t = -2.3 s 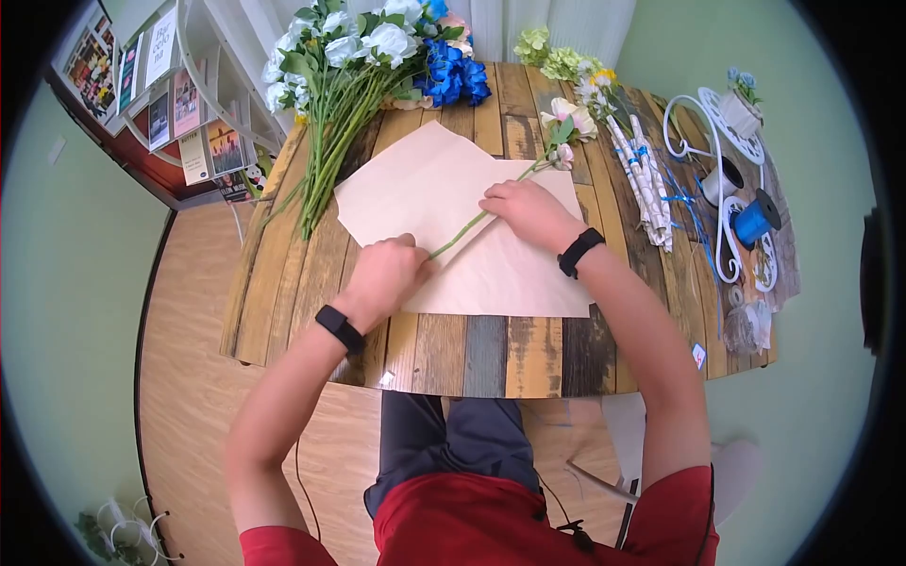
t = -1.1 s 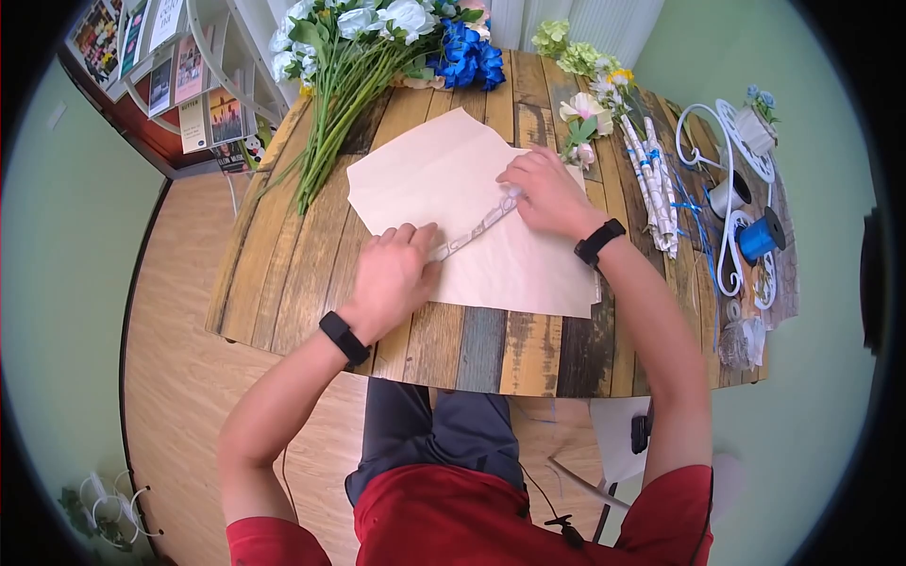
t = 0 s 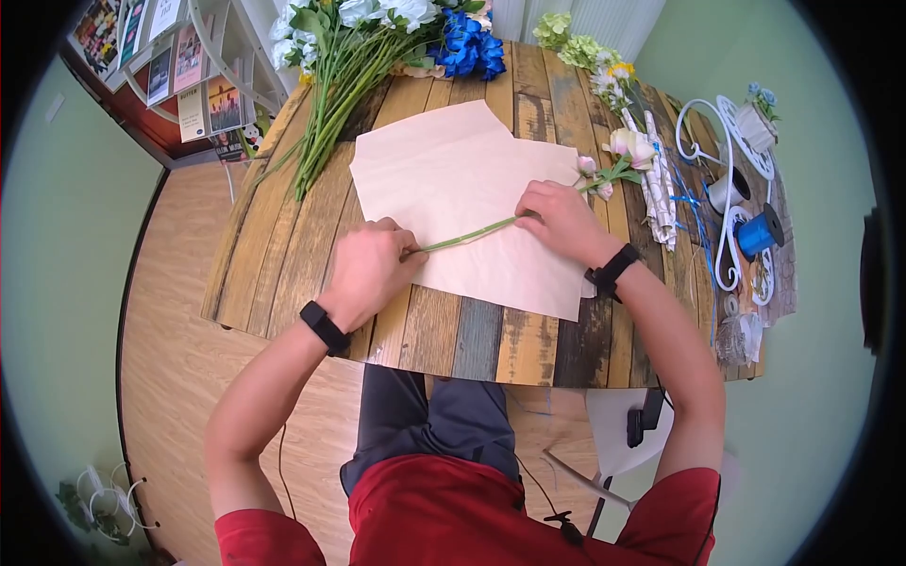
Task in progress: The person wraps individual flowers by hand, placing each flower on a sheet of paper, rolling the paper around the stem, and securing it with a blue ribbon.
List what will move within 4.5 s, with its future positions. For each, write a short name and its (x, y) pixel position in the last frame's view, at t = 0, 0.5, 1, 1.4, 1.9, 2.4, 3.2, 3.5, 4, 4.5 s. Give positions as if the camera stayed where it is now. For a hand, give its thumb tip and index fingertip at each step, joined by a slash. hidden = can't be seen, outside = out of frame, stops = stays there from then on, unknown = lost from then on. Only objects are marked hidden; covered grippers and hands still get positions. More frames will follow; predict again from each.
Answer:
left hand: (415, 255)/(408, 252) (416, 258)/(410, 254) (411, 260)/(411, 251) (414, 252)/(407, 249) (415, 258)/(426, 245) (418, 255)/(417, 252) (416, 253)/(414, 248) (425, 251)/(415, 243) (416, 245)/(416, 237) (420, 257)/(420, 250)
right hand: (523, 220)/(528, 215) (521, 220)/(526, 217) (521, 216)/(526, 215) (521, 209)/(524, 210) (520, 206)/(519, 204) (523, 219)/(524, 221) (504, 204)/(509, 205) (509, 201)/(511, 205) (513, 203)/(512, 199) (510, 220)/(514, 222)

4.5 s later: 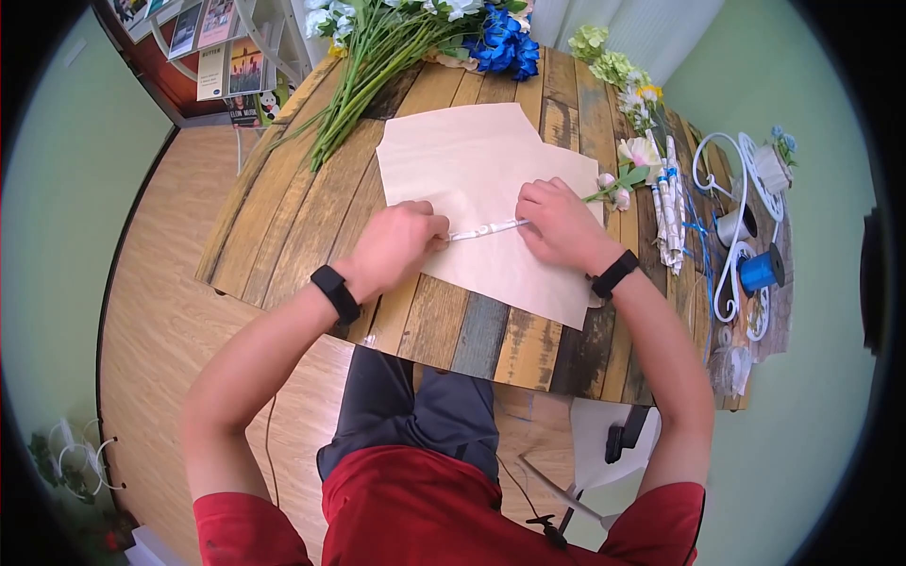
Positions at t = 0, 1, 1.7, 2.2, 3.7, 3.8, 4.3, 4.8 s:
pink flower with green stem: (609, 190) (608, 183) (615, 191) (621, 177) (687, 114) (689, 115) (696, 121) (713, 128)
patterned wrapping paper sheet: (464, 167) (468, 161) (464, 160) (466, 154) (575, 107) (576, 106) (588, 116) (590, 127)
left hand: (434, 245)/(435, 238) (431, 228)/(442, 215) (437, 233)/(434, 227) (444, 227)/(435, 219) (487, 175)/(494, 165) (486, 173)/(491, 164) (474, 175)/(468, 177) (475, 162)/(489, 197)
right hand: (529, 221)/(532, 224) (526, 202)/(519, 203) (524, 210)/(520, 207) (526, 210)/(525, 200) (604, 110)/(595, 103) (609, 108)/(599, 100) (645, 107)/(631, 97) (681, 115)/(665, 96)

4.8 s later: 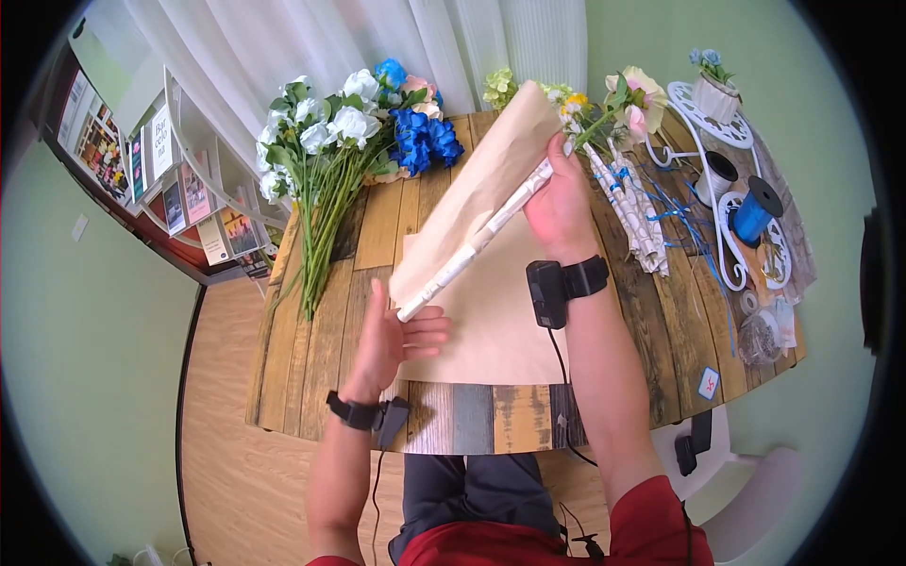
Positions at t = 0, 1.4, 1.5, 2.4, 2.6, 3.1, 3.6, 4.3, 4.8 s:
pink flower with green stem: (597, 122) (620, 118) (610, 96) (593, 110) (596, 112) (592, 125) (605, 175) (590, 198) (546, 178)
patterned wrapping paper sheet: (478, 205) (438, 232) (421, 205) (407, 178) (392, 172) (433, 213) (449, 227) (438, 226) (419, 230)
left hand: (395, 286)/(431, 303) (386, 275)/(385, 258) (385, 276)/(381, 257) (358, 264)/(358, 255) (362, 270)/(362, 256) (379, 273)/(375, 257) (400, 282)/(403, 273) (387, 272)/(393, 268) (371, 267)/(368, 260)
right hand: (560, 133)/(539, 124) (550, 140)/(518, 121) (537, 136)/(507, 117) (534, 134)/(503, 131) (531, 139)/(504, 139) (527, 152)/(517, 160) (536, 194)/(530, 196) (542, 204)/(539, 204) (517, 191)/(510, 199)

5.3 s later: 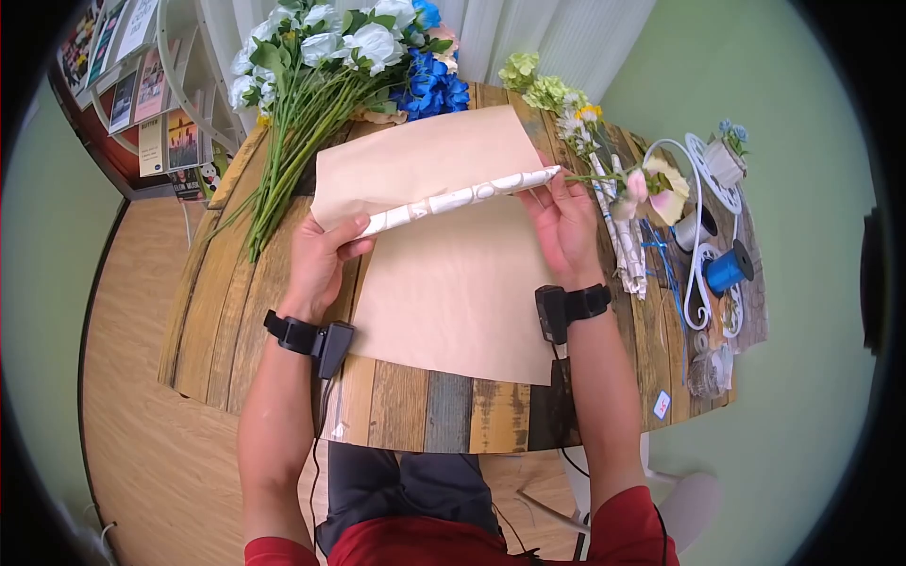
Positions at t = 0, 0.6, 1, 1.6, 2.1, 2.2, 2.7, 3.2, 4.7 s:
pink flower with green stem: (623, 180) (619, 178) (611, 165) (639, 176) (610, 167) (604, 167) (624, 183) (617, 170) (641, 194)
patterned wrapping paper sheet: (436, 173) (455, 213) (444, 183) (453, 192) (442, 197) (436, 187) (443, 193) (438, 201) (478, 189)
left hand: (360, 214)/(362, 205) (364, 222)/(355, 219) (354, 216)/(350, 211) (364, 216)/(367, 205) (352, 215)/(352, 210) (350, 213)/(344, 207) (343, 210)/(344, 199) (356, 222)/(340, 216) (470, 195)/(462, 187)
right hand: (558, 175)/(546, 158) (556, 185)/(548, 177) (585, 174)/(575, 153) (574, 180)/(565, 171) (563, 183)/(550, 171) (556, 178)/(545, 161) (565, 177)/(546, 177) (571, 173)/(549, 165) (566, 175)/(558, 181)

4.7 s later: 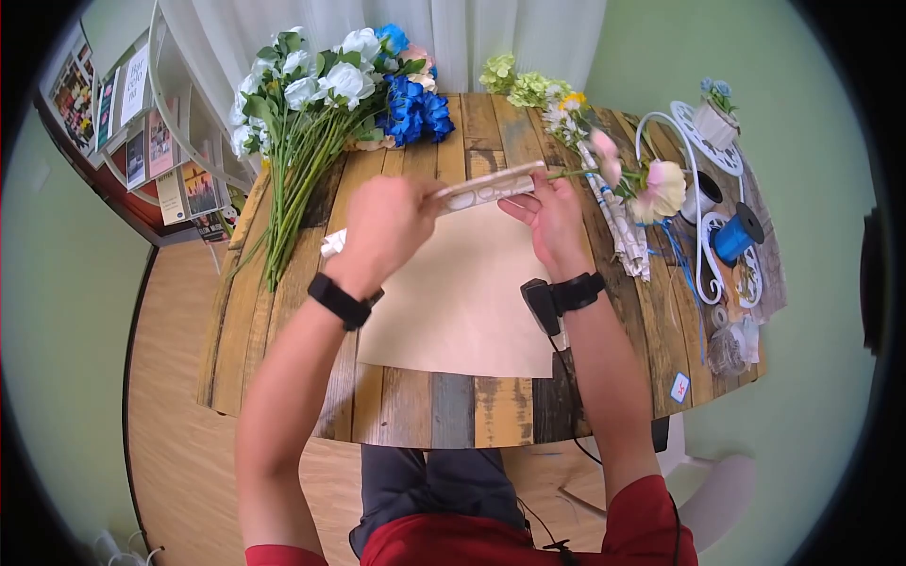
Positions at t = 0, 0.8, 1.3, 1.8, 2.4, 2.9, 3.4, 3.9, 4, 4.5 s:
pink flower with green stem: (612, 174) (608, 161) (612, 101) (618, 116) (603, 95) (612, 141) (592, 102) (598, 124) (594, 125) (572, 120)
patterned wrapping paper sheet: (450, 200) (448, 204) (479, 237) (478, 226) (480, 259) (463, 249) (472, 265) (482, 281) (482, 281) (513, 292)
left hand: (439, 207)/(433, 201) (428, 212)/(438, 199) (479, 251)/(494, 255) (459, 258)/(457, 227) (469, 279)/(489, 290) (443, 282)/(442, 249) (464, 279)/(483, 280) (442, 343)/(442, 314) (458, 332)/(453, 311) (502, 388)/(502, 400)
right hand: (537, 170)/(531, 177) (553, 157)/(541, 168) (563, 147)/(526, 135) (567, 153)/(545, 141) (564, 151)/(538, 134) (554, 155)/(544, 155) (552, 155)/(526, 148) (553, 163)/(539, 159) (548, 165)/(534, 161) (547, 172)/(542, 166)

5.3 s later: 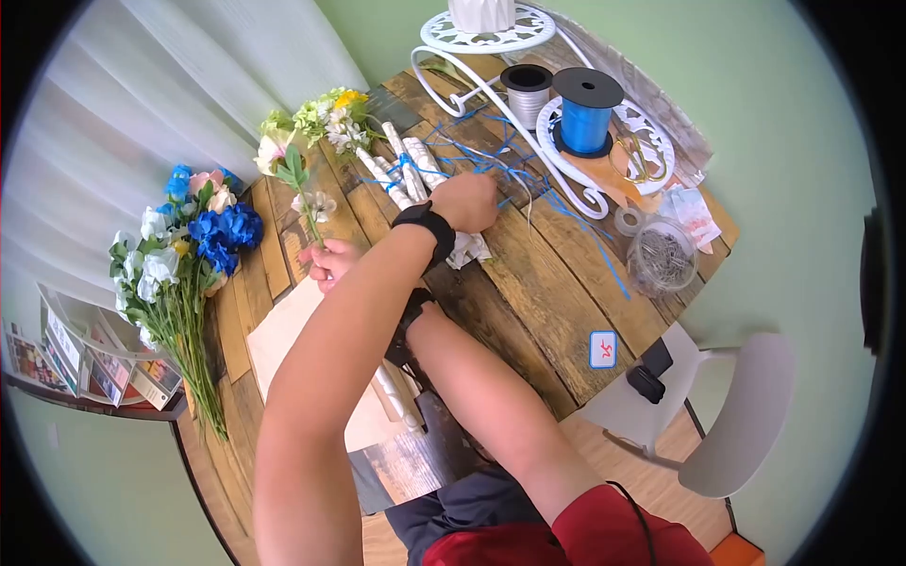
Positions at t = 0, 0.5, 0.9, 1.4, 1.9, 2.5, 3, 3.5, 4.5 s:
pink flower with green stem: (297, 181) (314, 160) (237, 219) (223, 238) (199, 260) (245, 218) (301, 180) (263, 217) (241, 216)
patterned wrapping paper sheet: (388, 379) (362, 345) (339, 379) (300, 395) (298, 412) (277, 387) (274, 352) (272, 376) (294, 380)
blue ribbon piece: (505, 198) (276, 184) (240, 327) (119, 354) (275, 353) (255, 339) (277, 351) (277, 317) (279, 332)
left hand: (488, 210)/(482, 207) (274, 196)/(273, 206) (228, 333)/(236, 339) (129, 383)/(148, 385) (217, 365)/(215, 369) (266, 379)/(270, 386) (281, 386)/(294, 389) (271, 354)/(279, 358) (265, 338)/(275, 344)
right hand: (309, 249)/(301, 258) (316, 234)/(308, 242) (273, 278)/(267, 282) (264, 321)/(243, 297) (244, 350)/(228, 307) (244, 294)/(232, 262) (266, 278)/(269, 239) (259, 287)/(255, 260) (267, 307)/(247, 270)

